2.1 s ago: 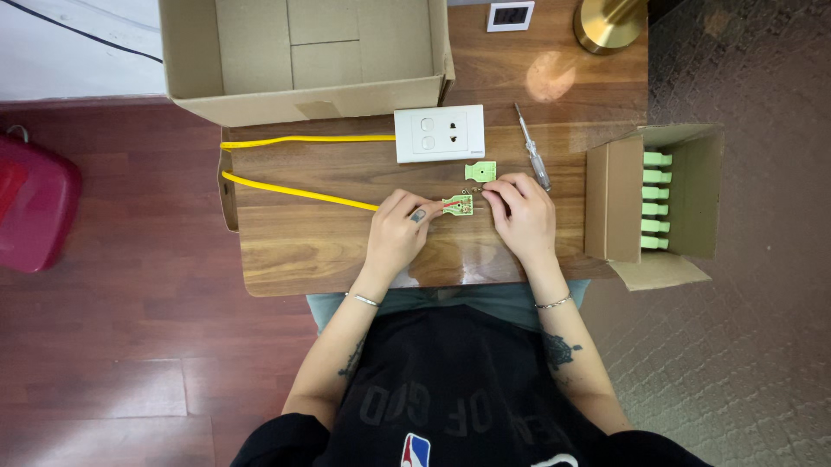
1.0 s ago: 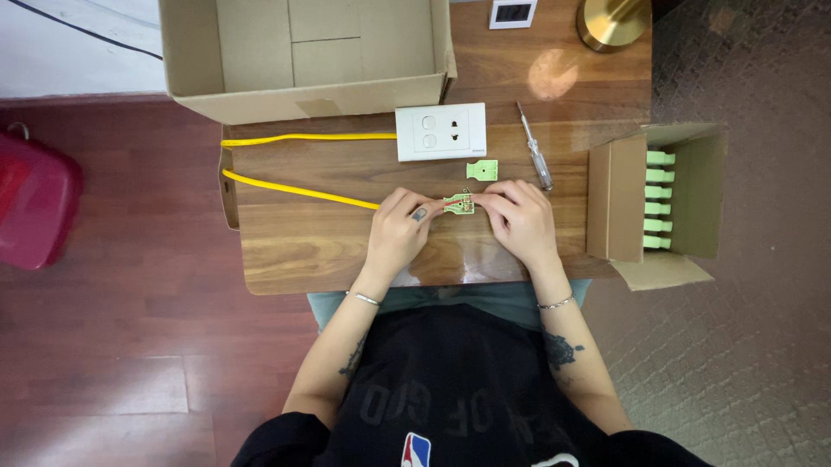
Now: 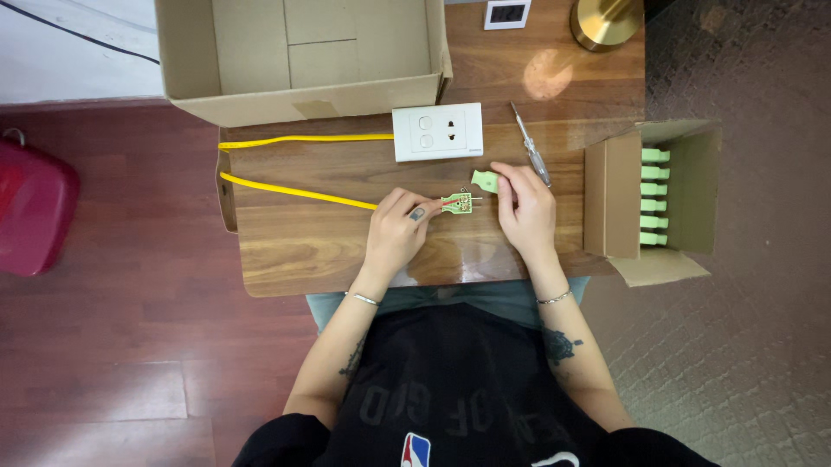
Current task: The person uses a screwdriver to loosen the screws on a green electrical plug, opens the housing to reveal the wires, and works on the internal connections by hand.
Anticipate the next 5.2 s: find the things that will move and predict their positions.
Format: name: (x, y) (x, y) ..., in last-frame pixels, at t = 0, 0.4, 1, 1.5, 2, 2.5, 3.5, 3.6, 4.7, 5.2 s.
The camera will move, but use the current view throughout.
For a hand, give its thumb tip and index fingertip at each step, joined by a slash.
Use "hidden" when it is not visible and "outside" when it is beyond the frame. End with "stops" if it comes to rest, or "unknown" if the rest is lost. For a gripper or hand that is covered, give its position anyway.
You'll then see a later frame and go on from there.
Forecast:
green plug cover: (486, 180) (486, 174) (481, 180) (457, 203) (457, 203) stops
left hand: (439, 205)/(442, 205) (437, 204)/(441, 204) (438, 204)/(441, 205) (438, 206)/(437, 204) (438, 206)/(438, 204) (438, 207)/(438, 204) (435, 205)/(437, 210) (436, 206)/(438, 209) (465, 213)/(462, 202) (462, 212)/(460, 207)
right hand: (501, 178)/(490, 167) (495, 180)/(496, 161) (480, 192)/(485, 168) (459, 213)/(461, 190) (459, 213)/(460, 193) (458, 214)/(459, 193) (459, 215)/(460, 193) (459, 215)/(460, 194) (470, 209)/(475, 192) (469, 210)/(474, 197)

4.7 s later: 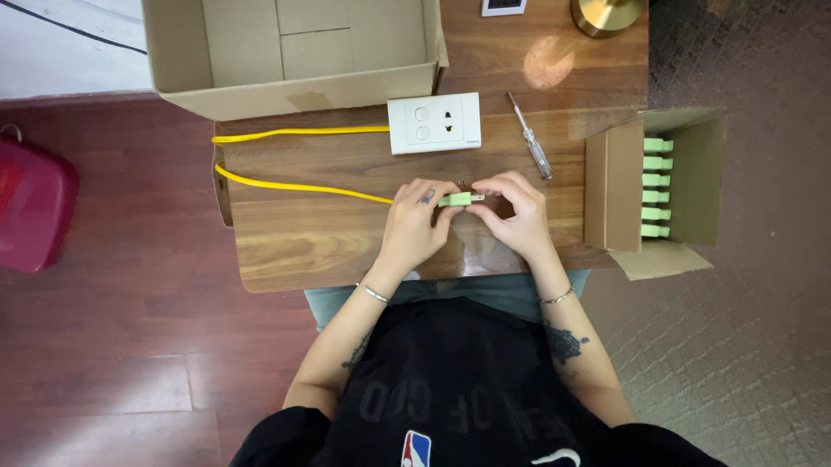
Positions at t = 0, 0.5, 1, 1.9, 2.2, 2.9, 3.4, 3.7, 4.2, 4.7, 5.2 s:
left hand: (462, 206)/(459, 196) (459, 206)/(457, 201) (456, 206)/(455, 211) (442, 191)/(454, 189) (438, 191)/(444, 195) (435, 188)/(434, 183) (452, 204)/(453, 201) (456, 205)/(457, 202) (456, 212)/(456, 208) (443, 216)/(456, 207) (444, 213)/(458, 207)
right hand: (468, 202)/(473, 185) (467, 203)/(471, 190) (464, 210)/(469, 206) (462, 210)/(464, 190) stops

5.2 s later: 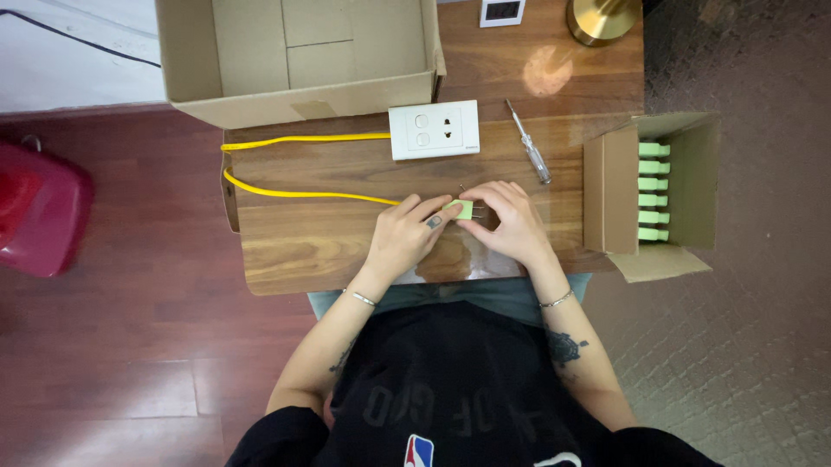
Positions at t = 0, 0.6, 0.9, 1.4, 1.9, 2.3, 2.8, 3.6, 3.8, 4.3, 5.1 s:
green plug body with metal prongs: (461, 209) (452, 183) stops
green plug cover: (461, 209) (452, 183) stops
clear-handled screwdriver: (527, 141) (527, 141) (527, 141) (527, 141) (527, 141) (527, 141) (527, 141) (540, 173) (525, 192) (492, 207) (484, 203)
left hand: (444, 217)/(457, 211) (449, 200)/(448, 185) (449, 192)/(449, 183) (448, 191)/(449, 183) (450, 194)/(452, 186) (452, 193)/(455, 185) (450, 195)/(452, 187) stops
right hand: (459, 221)/(461, 199) (486, 190)/(485, 165) (468, 191)/(468, 184) (469, 184)/(469, 186) (460, 178)/(458, 182) (453, 181)/(453, 182) (501, 165)/(506, 158) (540, 180)/(551, 178) (530, 201)/(540, 195) (504, 220)/(513, 215) (494, 217)/(498, 209)

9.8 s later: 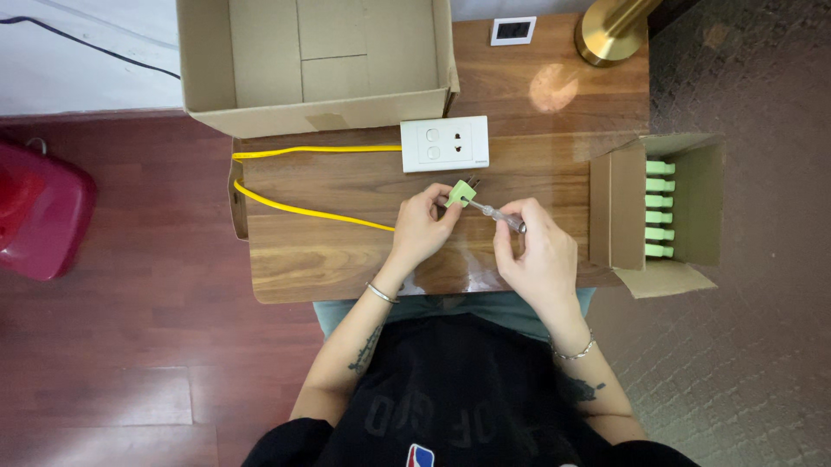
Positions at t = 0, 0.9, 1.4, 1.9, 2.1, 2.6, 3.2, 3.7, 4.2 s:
green plug body with metal prongs: (461, 195) (462, 193) (462, 194) (462, 195) (463, 194) (463, 194) (463, 193) (466, 170) (477, 128)
green plug cover: (461, 196) (462, 195) (462, 195) (462, 196) (463, 196) (463, 195) (463, 194) (467, 171) (479, 131)
clear-handled screwdriver: (495, 214) (497, 211) (495, 211) (511, 212) (545, 192) (531, 161) stops
yellow power cable: (271, 204) (272, 205) (273, 204) (272, 204) (273, 203) (272, 203) (272, 204) (277, 195) (280, 163)
left hand: (457, 208)/(457, 198) (457, 207)/(456, 196) (458, 208)/(458, 198) (458, 208)/(459, 197) (458, 206)/(458, 197) (458, 207)/(457, 197) (461, 210)/(459, 200) (461, 200)/(462, 182) (434, 170)/(429, 155)
right hand: (496, 224)/(500, 215) (492, 215)/(507, 209) (493, 212)/(503, 214) (515, 209)/(521, 216) (547, 197)/(557, 198) (532, 180)/(544, 177) (476, 213)/(470, 202) (472, 164)/(464, 158) (465, 132)/(473, 118)

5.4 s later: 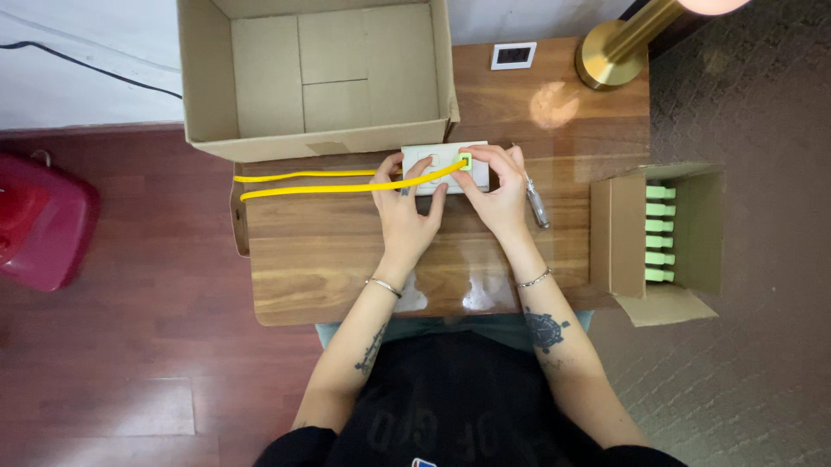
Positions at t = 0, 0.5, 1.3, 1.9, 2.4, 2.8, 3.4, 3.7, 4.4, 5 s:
left hand: (445, 184)/(430, 159) (444, 183)/(431, 159) (448, 183)/(434, 161) (417, 172)/(407, 173) (429, 169)/(408, 175) (435, 174)/(410, 175) (418, 179)/(411, 188) (562, 339)/(552, 335) outside outside

